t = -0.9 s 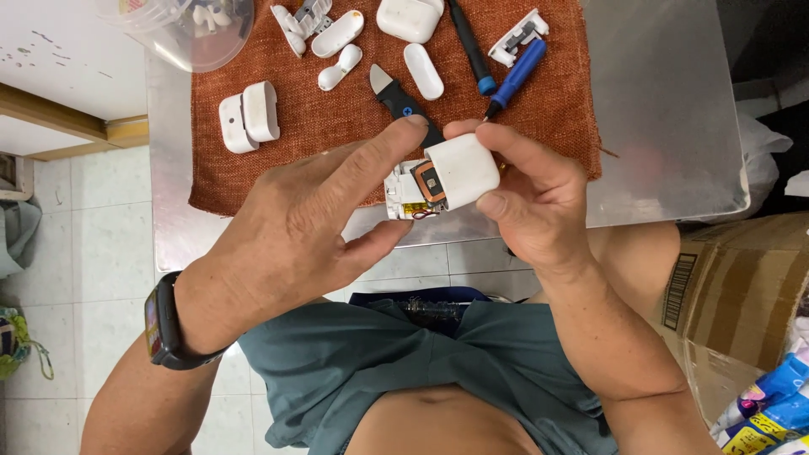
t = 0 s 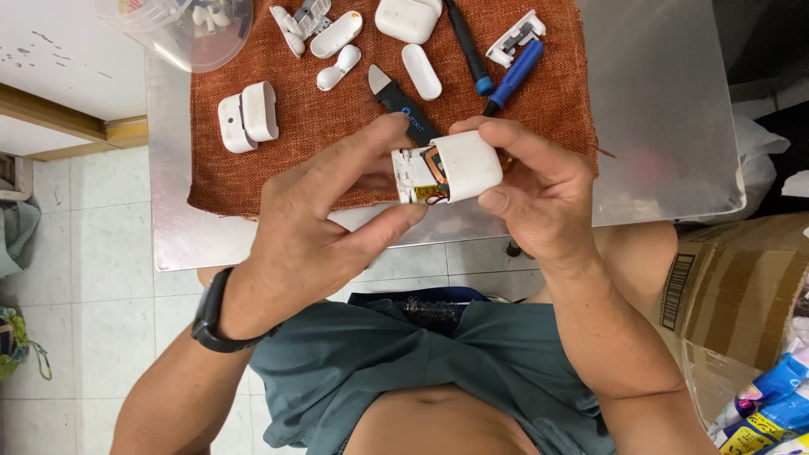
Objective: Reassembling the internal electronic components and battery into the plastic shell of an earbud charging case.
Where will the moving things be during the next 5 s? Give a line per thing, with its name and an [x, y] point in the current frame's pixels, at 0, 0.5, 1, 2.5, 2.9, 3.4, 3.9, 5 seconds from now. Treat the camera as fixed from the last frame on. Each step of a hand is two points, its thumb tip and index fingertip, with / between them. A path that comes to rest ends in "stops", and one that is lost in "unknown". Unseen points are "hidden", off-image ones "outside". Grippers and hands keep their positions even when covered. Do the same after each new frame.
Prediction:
white earbud case shell: [469, 166] [473, 165] [477, 161] [488, 180] [479, 177] [458, 182] [449, 184] [443, 249]
inner electronics and battery assembly: [418, 176] [422, 176] [433, 183] [473, 215] [476, 210] [464, 213] [457, 209] hidden
left hand: [421, 210]/[398, 125] [430, 213]/[394, 132] [441, 221]/[398, 147] [467, 226]/[448, 184] [484, 223]/[465, 160] [478, 219]/[454, 139] [465, 215]/[445, 152] [454, 286]/[424, 210]
right hand: [485, 200]/[487, 130] [489, 201]/[493, 130] [500, 193]/[495, 121] [527, 178]/[492, 121] [513, 162]/[470, 114] [496, 171]/[450, 123] [493, 186]/[442, 132] [458, 274]/[441, 204]

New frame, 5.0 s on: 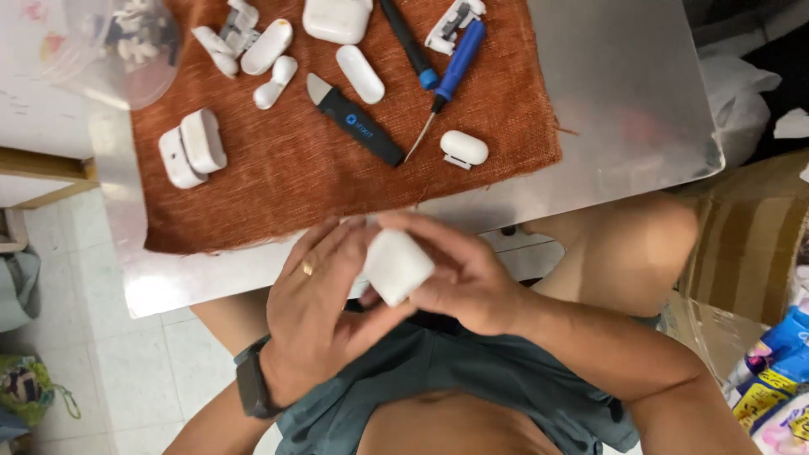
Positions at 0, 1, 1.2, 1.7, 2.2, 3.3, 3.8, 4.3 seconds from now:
white earbud case shell: [398, 265] [568, 104] [557, 106] [507, 101] stops
inner electronics and battery assembly: hidden [582, 83] [572, 88] [510, 80] [509, 87] stops
white case lid with metal hinge: [464, 148] [481, 148] [482, 146] [494, 108] [479, 111] [487, 127] [496, 124] [499, 126]
left hand: [418, 301]/[370, 228] [456, 139]/[486, 138] [452, 144]/[490, 130] [476, 102]/[483, 102] [465, 123]/[454, 118] [479, 117]/[468, 124] [490, 105]/[479, 116] [497, 112]/[488, 115]
right hand: [416, 291]/[391, 216] [622, 64]/[535, 75] [612, 61]/[524, 81] [539, 75]/[493, 126] [541, 73]/[477, 94] [534, 81]/[477, 77] [528, 85]/[480, 83] [523, 85]/[483, 72]

